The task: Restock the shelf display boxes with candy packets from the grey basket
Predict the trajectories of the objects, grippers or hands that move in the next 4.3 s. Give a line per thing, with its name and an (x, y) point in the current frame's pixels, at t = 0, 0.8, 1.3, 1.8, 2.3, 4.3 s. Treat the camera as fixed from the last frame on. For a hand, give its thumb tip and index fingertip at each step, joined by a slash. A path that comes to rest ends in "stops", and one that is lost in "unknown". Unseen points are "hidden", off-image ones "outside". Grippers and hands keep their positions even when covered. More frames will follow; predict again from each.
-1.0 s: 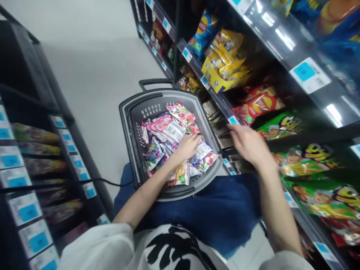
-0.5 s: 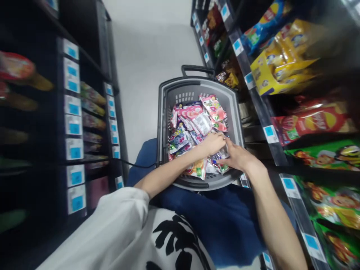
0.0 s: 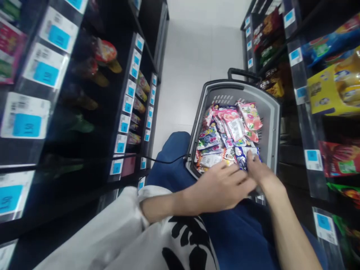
blue and white grape candy packet: (246, 157) (247, 154) (246, 152) (262, 140) (282, 126) (270, 152)
left hand: (249, 185)/(240, 184) (146, 129)/(148, 122) unknown
right hand: (239, 171)/(248, 151) (238, 169)/(249, 150) (251, 162)/(247, 155) (268, 150)/(268, 158) (326, 131)/(293, 140) (272, 160)/(282, 161)

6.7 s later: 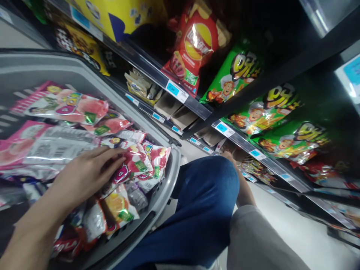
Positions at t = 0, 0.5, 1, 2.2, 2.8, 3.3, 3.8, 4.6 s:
red and white lychee candy packet: (128, 159) (128, 159) (128, 159) (123, 160) (49, 120) (81, 117) (88, 113) (24, 127)
left hand: (123, 159)/(125, 153) (124, 158)/(127, 154) (114, 154)/(124, 149) (115, 159)/(122, 156) (111, 155)/(81, 119) (44, 143)/(48, 138) (67, 140)/(66, 158) outside/(9, 149)

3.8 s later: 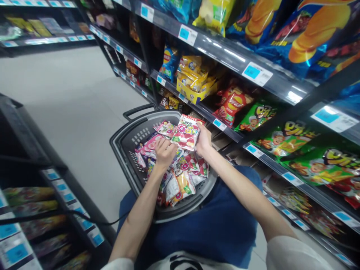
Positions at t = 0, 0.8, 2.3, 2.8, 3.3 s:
red and white lychee candy packet: (187, 133) (180, 135) (180, 132) (269, 133) (259, 179)
left hand: (176, 143)/(172, 151) (171, 138)/(168, 142) unknown
right hand: (196, 123)/(196, 125) (192, 119)/(188, 123) (177, 129)/(183, 129) (275, 140)/(278, 132) (262, 181)/(259, 184)

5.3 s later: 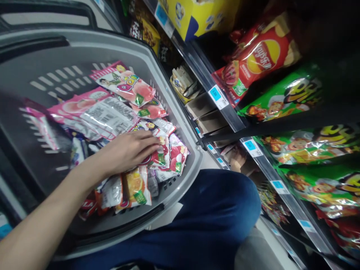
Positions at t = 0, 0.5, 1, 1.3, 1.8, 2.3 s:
left hand: (159, 147)/(159, 148) (159, 145)/(159, 149) (154, 139)/(159, 143) (154, 138)/(157, 142) (145, 133)/(153, 135) unknown

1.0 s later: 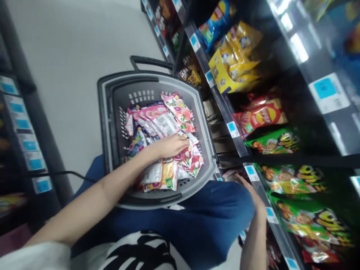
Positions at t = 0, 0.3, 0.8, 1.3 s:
right hand: (237, 186)/(236, 177) (249, 180)/(249, 166) (189, 140)/(185, 132) (194, 131)/(187, 125)

